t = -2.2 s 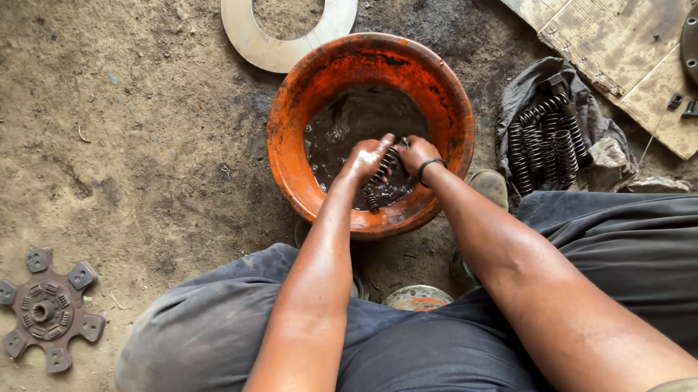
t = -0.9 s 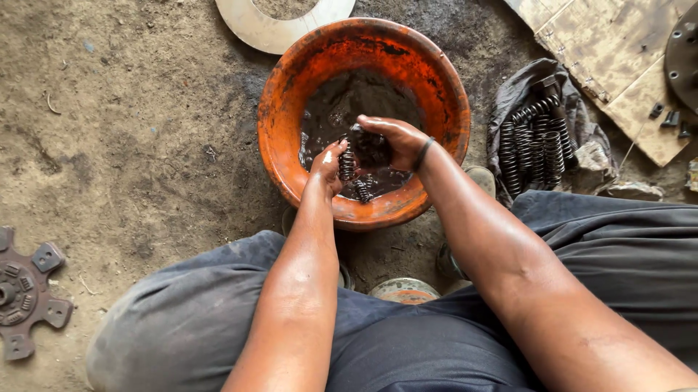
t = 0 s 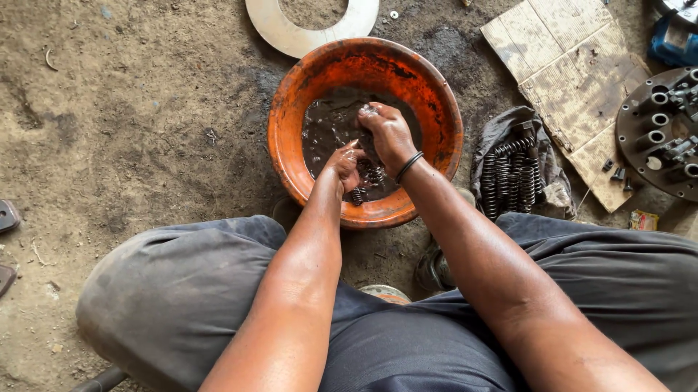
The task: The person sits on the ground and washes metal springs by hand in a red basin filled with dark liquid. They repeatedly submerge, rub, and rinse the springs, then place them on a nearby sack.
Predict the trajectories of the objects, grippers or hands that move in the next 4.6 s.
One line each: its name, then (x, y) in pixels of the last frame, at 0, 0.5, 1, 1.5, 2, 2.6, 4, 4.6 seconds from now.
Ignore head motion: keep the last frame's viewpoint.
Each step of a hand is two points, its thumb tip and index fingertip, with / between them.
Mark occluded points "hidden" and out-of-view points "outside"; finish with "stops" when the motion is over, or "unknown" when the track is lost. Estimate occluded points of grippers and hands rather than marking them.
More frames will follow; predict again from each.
metal coil spring: (363, 166) (364, 158) (383, 146) (525, 99) (550, 188) (547, 197) stops
metal coil spring: hidden hidden hidden hidden hidden hidden (346, 164) (387, 157)
dark wet rag: (368, 115) (396, 154) (395, 165) (393, 175) (393, 175) (393, 175) (371, 174) (398, 141)
left hand: (367, 150)/(371, 140) (364, 154)/(363, 139) (365, 147)/(365, 151) (361, 158)/(350, 146) (367, 167)/(355, 151) (357, 182)/(359, 166) (334, 133)/(342, 149) (383, 137)/(397, 142)
right hand: (362, 113)/(360, 121) (385, 157)/(393, 150) (373, 163)/(382, 155) (500, 122)/(510, 102) (564, 197)/(566, 195) (394, 147)/(395, 138) (377, 182)/(370, 180) (407, 129)/(408, 132)

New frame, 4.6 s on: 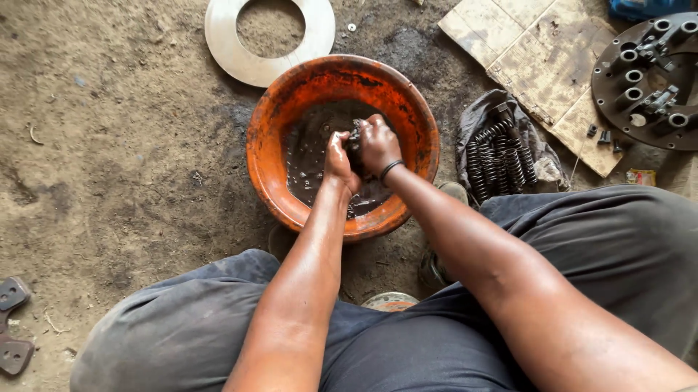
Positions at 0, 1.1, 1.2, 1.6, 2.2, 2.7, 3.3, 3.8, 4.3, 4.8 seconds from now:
metal coil spring: (353, 152) (357, 168) (351, 166) (357, 174) (343, 166) (330, 175) (353, 159) (338, 148) (360, 173) (341, 183)
dark wet rag: (358, 135) (373, 145) (365, 145) (366, 141) (373, 181) (362, 197) (363, 137) (368, 153) (373, 168) (359, 191)
left hand: (345, 135)/(359, 136) (347, 133)/(360, 147) (340, 133)/(354, 145) (348, 143)/(359, 155) (328, 141)/(343, 150) (314, 146)/(333, 159) (345, 134)/(355, 137) (325, 133)/(341, 142) (366, 136)/(362, 152) (329, 154)/(341, 168)
right hand: (363, 121)/(366, 124) (381, 122)/(383, 136) (369, 121)/(376, 135) (366, 136)/(373, 143) (374, 197)/(370, 195) (359, 195)/(358, 190) (359, 132)/(368, 130) (340, 137)/(348, 141) (370, 165)/(379, 165) (365, 195)/(361, 192)

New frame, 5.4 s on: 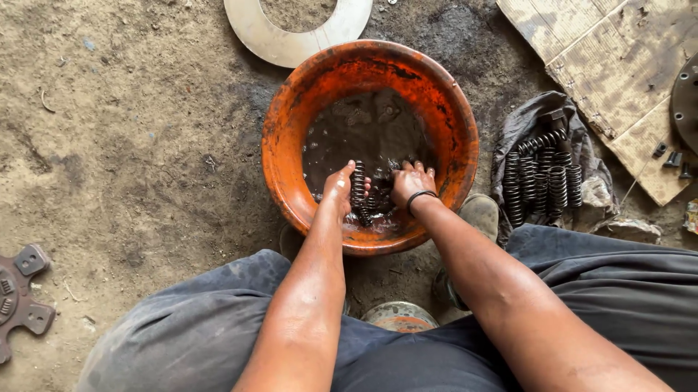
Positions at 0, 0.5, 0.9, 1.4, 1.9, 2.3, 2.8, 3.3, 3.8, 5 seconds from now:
metal coil spring: (358, 185) (354, 182) (348, 178) (379, 166) (364, 162) (374, 171) (363, 173) (349, 174) (380, 181) (351, 175)
dark wet rag: (395, 172) (383, 167) (368, 170) (389, 155) (395, 161) (399, 166) (392, 181) (372, 168) (394, 167) (387, 189)
left hand: (353, 159)/(362, 170) (343, 158)/(357, 167) (331, 149)/(349, 158) (367, 150)/(381, 147) (350, 144)/(365, 151) (354, 136)/(380, 156) (352, 151)/(368, 159) (336, 150)/(347, 157) (374, 149)/(382, 156) (343, 156)/(349, 155)
right hand: (397, 194)/(396, 182) (400, 205)/(391, 183) (371, 169)/(370, 170) (398, 141)/(396, 148) (370, 147)/(376, 157) (406, 169)/(411, 157) (406, 189)/(398, 172) (370, 171)/(370, 174) (392, 159)/(399, 171) (387, 193)/(380, 187)

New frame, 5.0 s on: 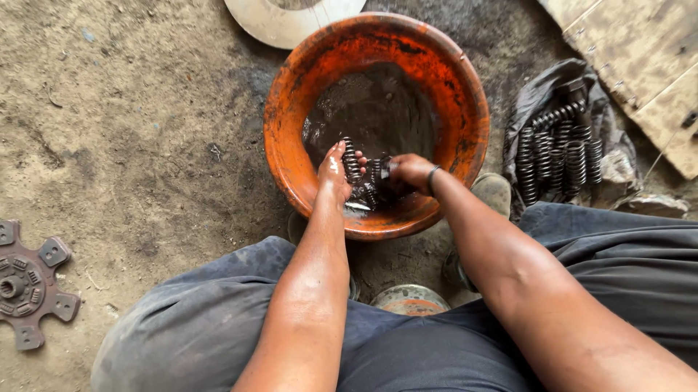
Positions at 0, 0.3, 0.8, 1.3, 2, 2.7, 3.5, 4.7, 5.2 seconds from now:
metal coil spring: (350, 161) (358, 157) (383, 140) (400, 144) (395, 136) (365, 118) (386, 155) hidden (420, 95)
dark wet rag: (387, 174) (378, 145) (374, 130) (377, 112) (396, 103) (384, 107) (372, 110) hidden (405, 145)
left hand: (341, 142)/(348, 141) (350, 133)/(355, 127) (374, 118)/(388, 114) (381, 117)/(399, 122) (406, 139)/(388, 112) (358, 120)/(354, 121) (393, 162)/(381, 142) (358, 113)/(358, 119) (370, 113)/(360, 114)
right hand: (388, 177)/(381, 173) (364, 123)/(365, 133) (367, 131)/(362, 115) (368, 119)/(367, 108) (376, 99)/(379, 106) (356, 142)/(368, 128) (360, 112)/(362, 113) (366, 152)/(375, 134) (420, 112)/(433, 101)

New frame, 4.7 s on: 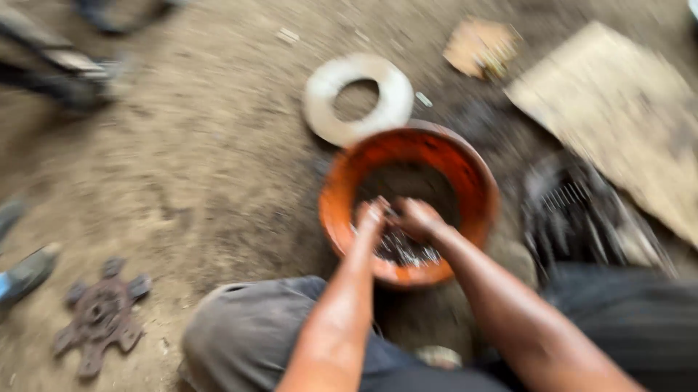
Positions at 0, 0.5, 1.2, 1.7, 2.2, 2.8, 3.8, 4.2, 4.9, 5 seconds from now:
metal coil spring: hidden (432, 184) (477, 165) (567, 214) (566, 220) hidden hidden hidden hidden hidden
metal coil spring: hidden hidden hidden hidden hidden hidden (405, 256) (406, 253) (393, 224) (388, 226)
dark wet rag: hidden (426, 227) (426, 227) (426, 227) (426, 227) (426, 227) (435, 231) (419, 250) (436, 211) (441, 224)
left hand: (387, 197)/(387, 203) (397, 199)/(390, 200) (407, 224)/(399, 225) (404, 223)/(399, 227) (404, 225)/(399, 229) (404, 236)/(396, 225) (401, 253)/(400, 240) (397, 252)/(404, 228) (384, 199)/(397, 217) (379, 200)/(395, 217)
right hand: (390, 224)/(399, 213) (433, 196)/(443, 189) (485, 171)/(495, 168) (560, 221)/(575, 228) (550, 225)/(575, 249) (516, 161)/(518, 169) (442, 235)/(441, 227) (426, 256)/(426, 250) (435, 236)/(433, 222) (433, 243)/(430, 233)

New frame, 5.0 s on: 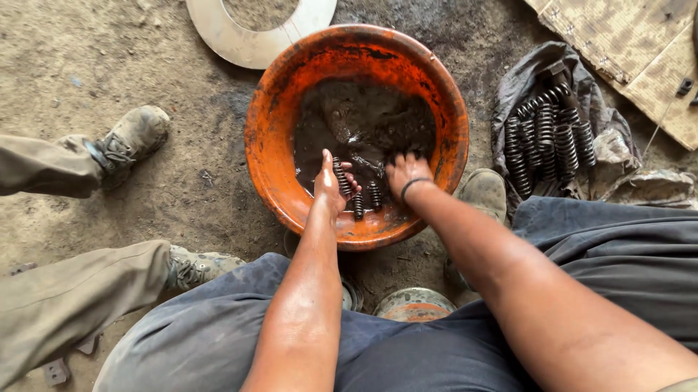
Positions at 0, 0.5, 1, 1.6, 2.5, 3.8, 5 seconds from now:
metal coil spring: (341, 177) (342, 158) (348, 150) (357, 139) (324, 135) (345, 156) (353, 159)
dark wet rag: (401, 157) (338, 143) (365, 126) (370, 125) hidden (398, 146) (404, 155)
left hand: (324, 149)/(347, 165) (326, 139)/(343, 144) (347, 121)/(363, 123) (336, 121)/(351, 122) (310, 109)/(325, 113) (322, 123)/(342, 139) (340, 140)/(350, 137)
right hand: (395, 181)/(391, 169) (332, 147)/(343, 145) (362, 116)/(372, 122) (366, 113)/(373, 121) (327, 143)/(329, 129) (400, 148)/(403, 140) (397, 184)/(394, 173)

